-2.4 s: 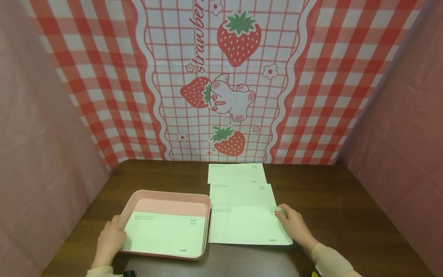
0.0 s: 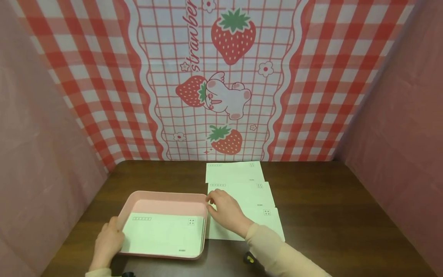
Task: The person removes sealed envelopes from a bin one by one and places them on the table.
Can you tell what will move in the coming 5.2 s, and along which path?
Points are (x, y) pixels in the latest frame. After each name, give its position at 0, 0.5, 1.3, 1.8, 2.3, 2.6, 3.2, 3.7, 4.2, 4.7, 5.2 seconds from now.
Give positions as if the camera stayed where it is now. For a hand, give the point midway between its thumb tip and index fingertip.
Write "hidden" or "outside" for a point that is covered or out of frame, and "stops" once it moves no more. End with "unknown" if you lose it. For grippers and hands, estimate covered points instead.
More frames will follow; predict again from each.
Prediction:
pale green envelope: (163, 234) (163, 234) (163, 234) (162, 235) (162, 232) (162, 230) (160, 233) (161, 233) (160, 232) (165, 217) (170, 225)
right hand: (211, 203) (192, 218) (193, 232) (192, 234) (191, 230) (191, 231) (190, 230) (192, 224) (194, 223) (198, 211) (205, 208)

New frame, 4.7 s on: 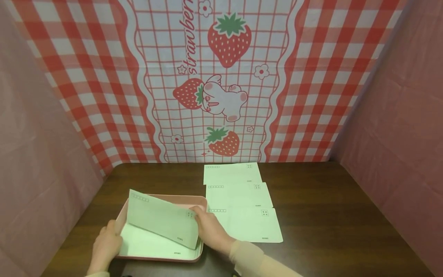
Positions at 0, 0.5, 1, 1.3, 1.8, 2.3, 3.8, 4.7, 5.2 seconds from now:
pale green envelope: (163, 219) (168, 227) (182, 231) (191, 232) (207, 235) (223, 242) (248, 259) (243, 262) (251, 261)
right hand: (196, 213) (203, 209) (217, 208) (226, 209) (247, 214) (261, 223) (284, 238) (280, 243) (252, 225)

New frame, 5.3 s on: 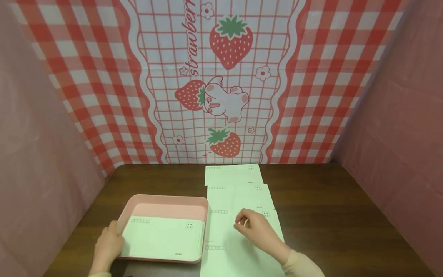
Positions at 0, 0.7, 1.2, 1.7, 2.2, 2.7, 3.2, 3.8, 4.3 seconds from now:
pale green envelope: (163, 237) (163, 237) (163, 237) (162, 236) (160, 234) (160, 234) (165, 231) (176, 221) (192, 226)
right hand: (239, 224) (184, 228) (185, 234) (187, 232) (189, 225) (186, 221) (192, 212) (207, 205) (222, 205)

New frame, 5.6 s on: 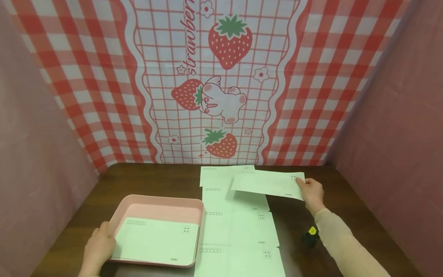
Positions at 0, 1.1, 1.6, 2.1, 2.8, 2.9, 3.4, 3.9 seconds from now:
pale green envelope: (269, 185) (286, 173) stops
right hand: (302, 179) (319, 171) (318, 165) (292, 176) (207, 216) (199, 223) (188, 233) (188, 237)

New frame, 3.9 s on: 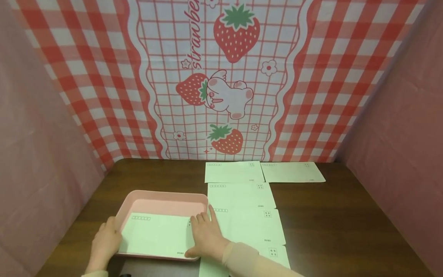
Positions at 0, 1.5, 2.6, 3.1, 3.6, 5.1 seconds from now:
pale green envelope: (161, 234) (157, 235) (162, 229) (191, 210) (238, 188) (305, 194)
right hand: (194, 234) (194, 222) (203, 217) (231, 198) (274, 179) (339, 182)

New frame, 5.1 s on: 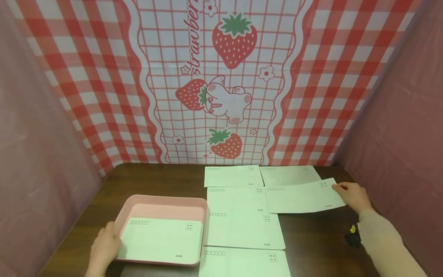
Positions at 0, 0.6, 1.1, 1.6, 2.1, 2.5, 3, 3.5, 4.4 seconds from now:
pale green envelope: (161, 239) (161, 239) (161, 239) (161, 239) (161, 239) (161, 239) (161, 239) (148, 246) (147, 245)
right hand: (337, 185) (343, 187) (338, 189) (289, 184) (222, 201) (195, 226) (193, 235) (194, 236) (192, 230)

